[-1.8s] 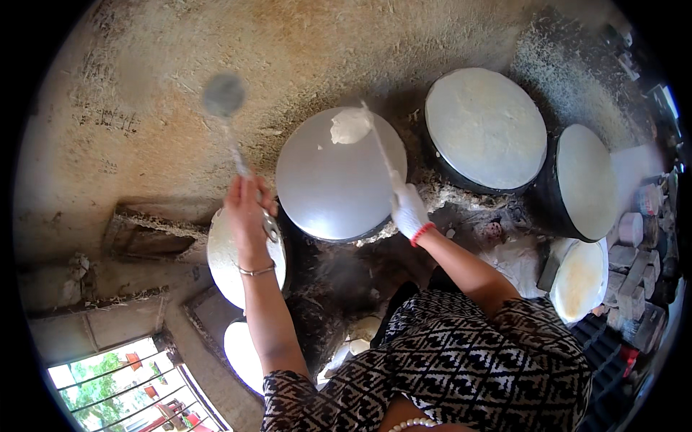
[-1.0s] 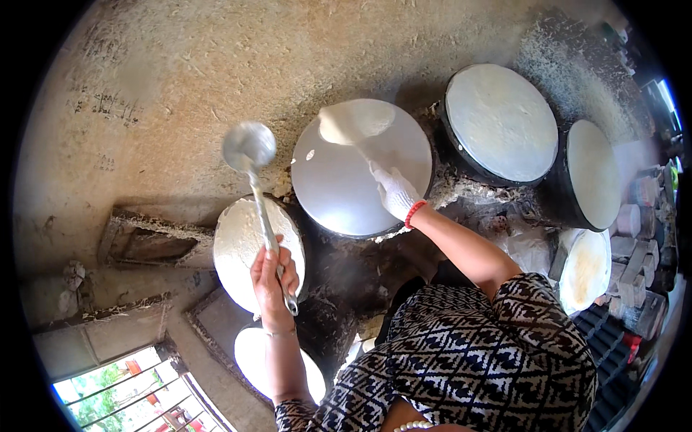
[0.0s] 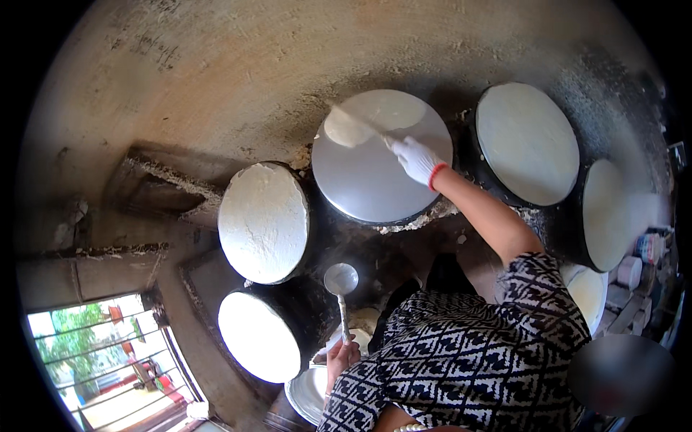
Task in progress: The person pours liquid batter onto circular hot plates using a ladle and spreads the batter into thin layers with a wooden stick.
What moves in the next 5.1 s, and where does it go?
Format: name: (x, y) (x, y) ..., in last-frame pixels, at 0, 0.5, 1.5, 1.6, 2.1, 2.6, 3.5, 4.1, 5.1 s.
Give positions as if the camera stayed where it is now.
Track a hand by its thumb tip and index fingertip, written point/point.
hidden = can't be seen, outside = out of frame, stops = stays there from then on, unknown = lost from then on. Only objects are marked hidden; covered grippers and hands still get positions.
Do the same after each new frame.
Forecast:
metal ladle: (343, 309) (362, 318) (384, 322) (384, 323) (375, 322) (354, 353) (348, 351) (375, 349) (399, 318)
flat wooden spreading stick: (368, 127) (361, 164) (344, 138) (353, 170) (412, 175) (333, 212) (349, 217) (403, 190) (406, 110)
left hand: (348, 341)/(354, 339) (375, 347)/(381, 342) (401, 342)/(407, 339) (401, 343)/(407, 339) (387, 345)/(393, 344) (363, 374)/(369, 374) (353, 375)/(360, 370) (382, 374)/(389, 369) (407, 347)/(414, 340)
right hand: (402, 158)/(392, 149) (412, 168)/(403, 164) (394, 144)/(394, 144) (401, 151)/(401, 150) (458, 170)/(457, 168) (349, 250)/(352, 257) (381, 247)/(378, 232) (436, 226)/(429, 211) (440, 145)/(434, 131)

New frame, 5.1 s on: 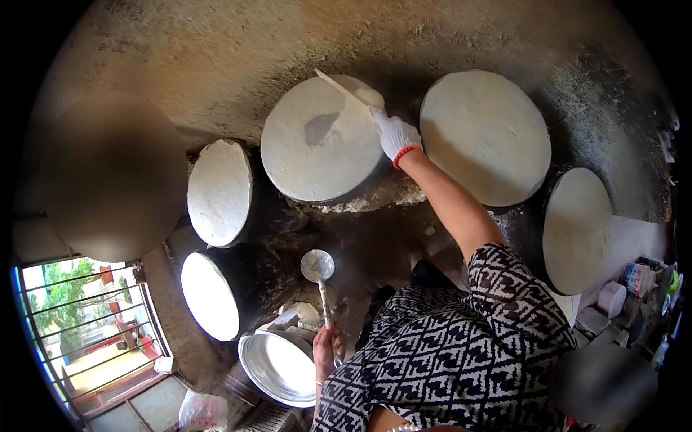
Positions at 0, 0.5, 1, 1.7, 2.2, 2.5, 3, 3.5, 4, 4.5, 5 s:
metal ladle: (323, 296) (307, 293) (280, 286) (258, 202) (270, 187) (258, 192) (265, 242) (304, 303) (313, 331) (303, 360) (264, 402)
flat wooden spreading stick: (351, 95) (371, 103) (354, 152) (343, 149) (310, 164) (349, 152) (344, 170) (401, 177) (373, 222) (286, 317) (280, 417)
left hand: (326, 326)/(335, 321) (312, 325)/(322, 319) (285, 316)/(297, 311) (261, 223)/(270, 225) (266, 200)/(274, 200) (250, 222)/(264, 217) (263, 276)/(277, 269) (301, 337)/(312, 331) (317, 359)/(327, 353) (314, 373)/(321, 368) (287, 418)/(286, 409)
right hand: (384, 132)/(381, 117) (386, 144)/(386, 145) (373, 185)/(371, 171) (372, 179)/(369, 168) (335, 212)/(332, 201) (372, 192)/(371, 188) (383, 191)/(384, 195) (428, 217)/(427, 214) (399, 231)/(396, 222) (335, 330)/(321, 316) (290, 355)/(272, 339)

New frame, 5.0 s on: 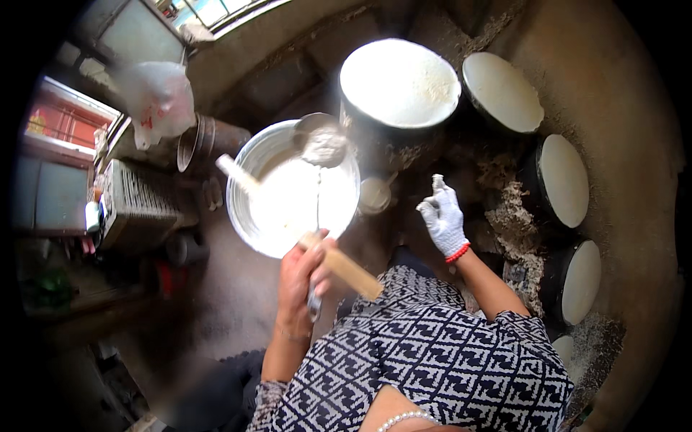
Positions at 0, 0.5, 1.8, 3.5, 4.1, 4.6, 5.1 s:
metal ladle: (319, 194) (299, 191) (399, 257) (277, 217) (266, 224) (269, 225) (207, 214)
flat wooden spreading stick: (301, 230) (286, 218) (367, 248) (343, 226) (309, 234) (313, 234) (291, 202)
thin round pancake: (400, 83) (395, 93) (431, 405) hidden hidden hidden hidden
left hand: (316, 245)/(321, 233) (293, 227)/(301, 220) (364, 251)/(366, 259) (279, 239)/(276, 245) (264, 232)/(267, 235) (271, 240)/(270, 244) (206, 247)/(215, 244)
right hand: (419, 205)/(433, 177) (446, 82)/(459, 73) (440, 423)/(446, 423) (357, 268)/(356, 261) (317, 251)/(317, 247) (321, 248)/(320, 239) (321, 223)/(313, 219)

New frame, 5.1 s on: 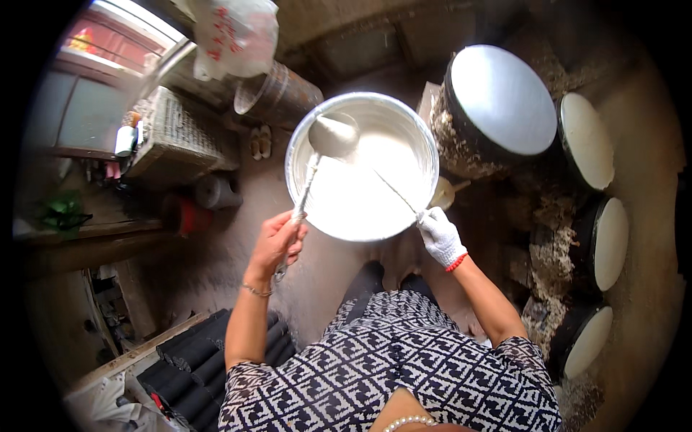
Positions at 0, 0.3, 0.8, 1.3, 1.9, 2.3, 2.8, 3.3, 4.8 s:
metal ladle: (308, 181) (284, 137) (343, 186) (392, 161) (540, 100) (531, 90) (518, 55) (463, 71) (385, 149)
flat wooden spreading stick: (399, 195) (382, 104) (432, 232) (494, 167) (555, 147) (545, 127) (544, 110) (542, 113) (511, 80)
left hand: (299, 220)/(308, 218) (281, 191)/(297, 186) (339, 207)/(346, 212) (368, 178)/(380, 184) (535, 111)/(534, 118) (519, 102)/(516, 102) (511, 72)/(508, 72) (452, 94)/(455, 100) (381, 186)/(386, 186)
right hand: (424, 227)/(419, 222) (427, 189)/(421, 184) (452, 282)/(449, 273) (491, 223)/(494, 219) (554, 187)/(555, 184) (545, 166)/(544, 165) (531, 147)/(533, 144) (524, 139)/(525, 137) (525, 117)/(521, 111)

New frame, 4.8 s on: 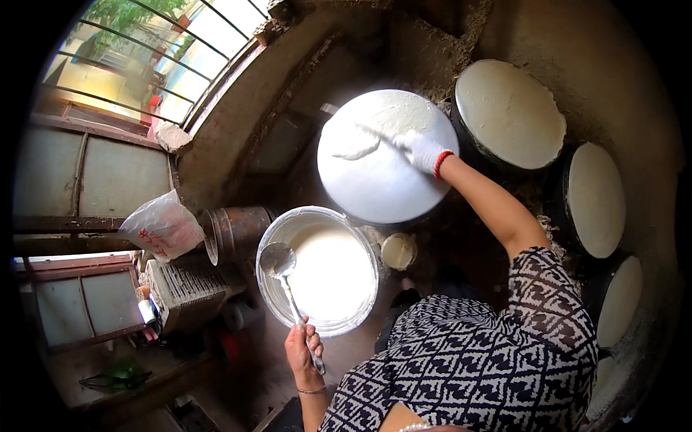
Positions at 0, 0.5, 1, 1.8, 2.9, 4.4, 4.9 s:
metal ladle: (289, 296) (313, 301) (327, 305) (342, 302) (283, 333) (358, 301) (356, 280)
flat wooden spreading stick: (370, 129) (383, 176) (388, 155) (410, 153) (391, 194) (422, 174) (436, 111)
left hand: (298, 326)/(305, 321) (325, 330)/(332, 324) (343, 332)/(350, 325) (357, 328)/(363, 321) (289, 356)/(296, 351) (369, 335)/(375, 326) (365, 317)/(373, 308)
right hand: (408, 155)/(402, 151) (428, 184)/(417, 180) (431, 157)/(418, 154) (455, 148)/(450, 149) (387, 239)/(388, 243) (468, 189)/(458, 178) (455, 154)/(456, 151)

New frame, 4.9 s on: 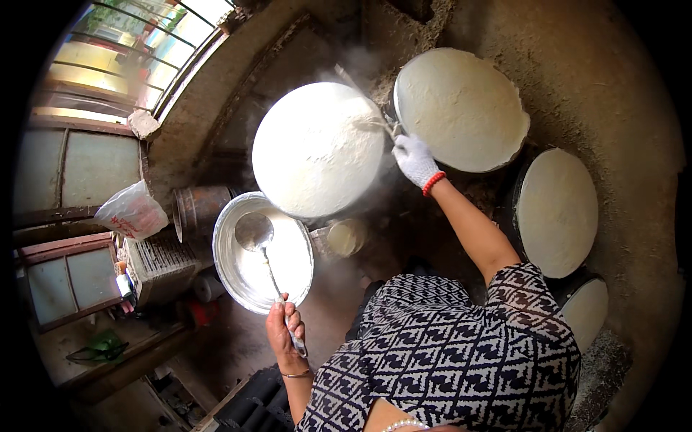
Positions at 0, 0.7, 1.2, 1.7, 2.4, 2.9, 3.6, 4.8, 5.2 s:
metal ladle: (270, 270) (266, 255) (272, 193) (256, 214) (269, 307) (309, 311) (368, 324) (365, 252) (367, 301)
flat wooden spreading stick: (371, 106) (372, 146) (362, 156) (312, 174) (301, 195) (353, 166) (360, 335) (354, 296) (345, 324)
thin round pancake: (461, 109) (461, 109) (461, 109) (461, 109) (461, 109) (461, 109) (461, 109) (467, 100) (534, 243)
left hand: (275, 304)/(284, 297) (269, 287)/(279, 282) (275, 211)/(283, 213) (251, 232)/(264, 229) (267, 330)/(279, 325) (298, 328)/(310, 328) (361, 336)/(368, 338) (348, 308)/(360, 293) (337, 329)/(350, 326)
right hand: (388, 151)/(390, 148) (388, 174)/(388, 168) (381, 180)/(379, 171) (346, 231)/(344, 225) (352, 193)/(342, 187) (375, 204)/(370, 196) (369, 362)/(381, 336) (514, 118)/(523, 104) (555, 285)/(556, 278)

